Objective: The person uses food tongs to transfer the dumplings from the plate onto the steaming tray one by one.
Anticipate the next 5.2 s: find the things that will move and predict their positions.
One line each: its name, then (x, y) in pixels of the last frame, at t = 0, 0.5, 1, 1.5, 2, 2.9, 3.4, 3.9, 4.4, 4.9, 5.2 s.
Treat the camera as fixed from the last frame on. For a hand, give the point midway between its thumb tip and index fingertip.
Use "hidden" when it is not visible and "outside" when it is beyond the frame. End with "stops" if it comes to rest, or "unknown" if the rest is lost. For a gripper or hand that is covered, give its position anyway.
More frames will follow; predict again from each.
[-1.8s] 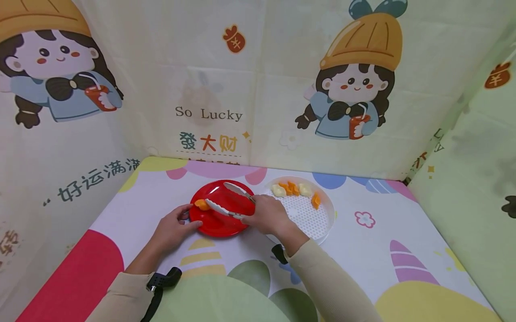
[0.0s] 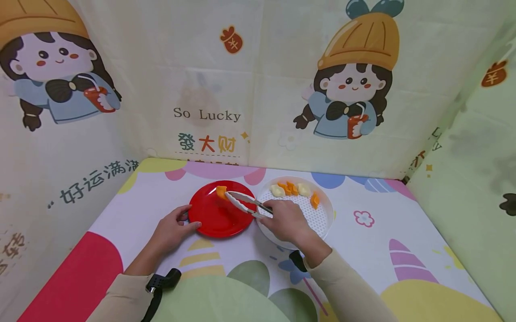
metal food tongs with white tips: (250, 206) (265, 205) (288, 206) (314, 212) (332, 218) (335, 221) (333, 218) (332, 217) stops
orange dumpling: (222, 192) (234, 188) (256, 187) (282, 188) (299, 194) (305, 198) stops
right hand: (259, 217) (273, 215) (298, 216) (326, 225) (341, 232) (346, 232) (343, 230) (343, 229) (345, 228) (343, 227) (341, 226)

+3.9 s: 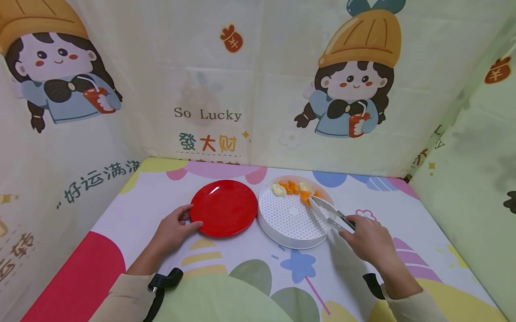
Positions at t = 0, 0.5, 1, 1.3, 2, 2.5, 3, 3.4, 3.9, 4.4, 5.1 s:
metal food tongs with white tips: (334, 216) (334, 214) (333, 213) (331, 213) (330, 211) (320, 207) (297, 212) (282, 216) (260, 226) (247, 233) (247, 247)
right hand: (345, 228) (347, 227) (346, 226) (343, 225) (342, 224) (333, 222) (309, 225) (291, 228) (267, 239) (253, 245) (251, 254)

